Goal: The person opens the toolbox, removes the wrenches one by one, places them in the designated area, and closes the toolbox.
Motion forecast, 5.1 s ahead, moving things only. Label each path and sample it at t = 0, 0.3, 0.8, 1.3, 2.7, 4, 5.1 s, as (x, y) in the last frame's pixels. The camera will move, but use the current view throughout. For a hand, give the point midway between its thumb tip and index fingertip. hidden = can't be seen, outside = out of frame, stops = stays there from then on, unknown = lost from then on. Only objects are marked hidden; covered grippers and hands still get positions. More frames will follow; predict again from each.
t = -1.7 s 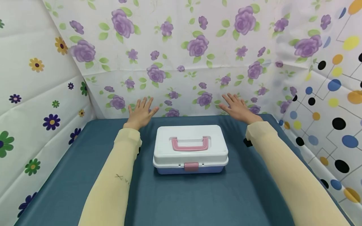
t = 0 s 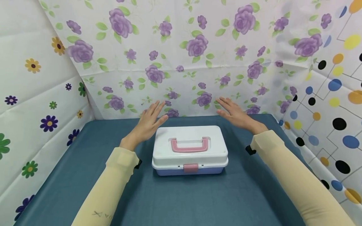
left hand: (164, 109) (162, 113) (161, 122) (158, 129) (158, 139) stops
right hand: (214, 105) (215, 106) (204, 112) (198, 119) (183, 159) (186, 166) (186, 167)

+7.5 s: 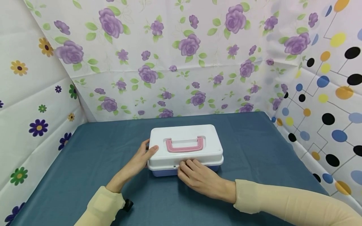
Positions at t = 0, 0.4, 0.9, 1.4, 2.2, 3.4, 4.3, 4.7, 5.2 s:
right hand: (180, 170) (179, 171) (179, 175) (181, 184) (181, 187) (182, 178) (194, 152) (201, 141) (207, 141)

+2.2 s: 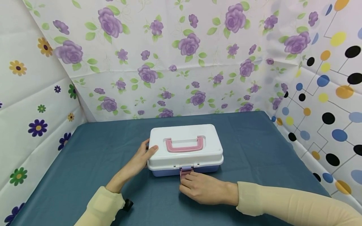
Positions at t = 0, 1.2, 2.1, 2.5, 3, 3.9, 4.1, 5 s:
left hand: (152, 141) (153, 141) (152, 141) (152, 141) (152, 140) (154, 144) (155, 147) (156, 149)
right hand: (181, 187) (182, 178) (194, 152) (201, 141) (207, 140) (210, 144) stops

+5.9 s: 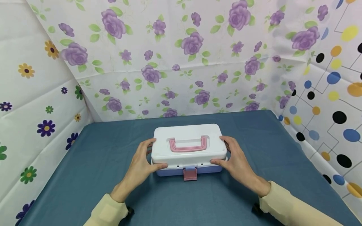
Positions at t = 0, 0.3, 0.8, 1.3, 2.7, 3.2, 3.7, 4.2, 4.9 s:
left hand: (160, 150) (160, 151) (160, 147) (159, 140) (156, 138) (153, 135) (152, 132) (152, 124) (151, 119)
right hand: (213, 149) (213, 148) (212, 144) (212, 137) (219, 136) (219, 131) (220, 126) (219, 118) (219, 115)

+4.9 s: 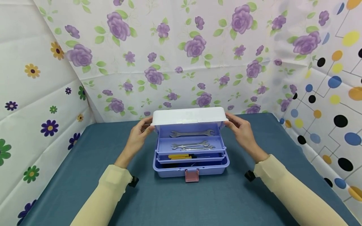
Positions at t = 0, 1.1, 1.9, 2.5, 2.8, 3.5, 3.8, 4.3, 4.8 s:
left hand: (153, 120) (154, 114) (153, 113) (153, 113) (153, 114) stops
right hand: (221, 116) (220, 110) (218, 107) (217, 108) (216, 108) (216, 109) (215, 110) stops

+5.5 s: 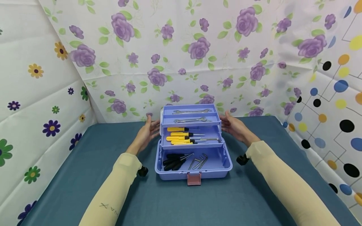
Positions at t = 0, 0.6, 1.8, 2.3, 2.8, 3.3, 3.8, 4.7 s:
left hand: (155, 117) (157, 122) (159, 129) (155, 135) (156, 141) (158, 147) (159, 150) (159, 150)
right hand: (219, 114) (217, 119) (218, 115) (217, 111) (216, 107) (208, 104) (202, 104) (192, 104)

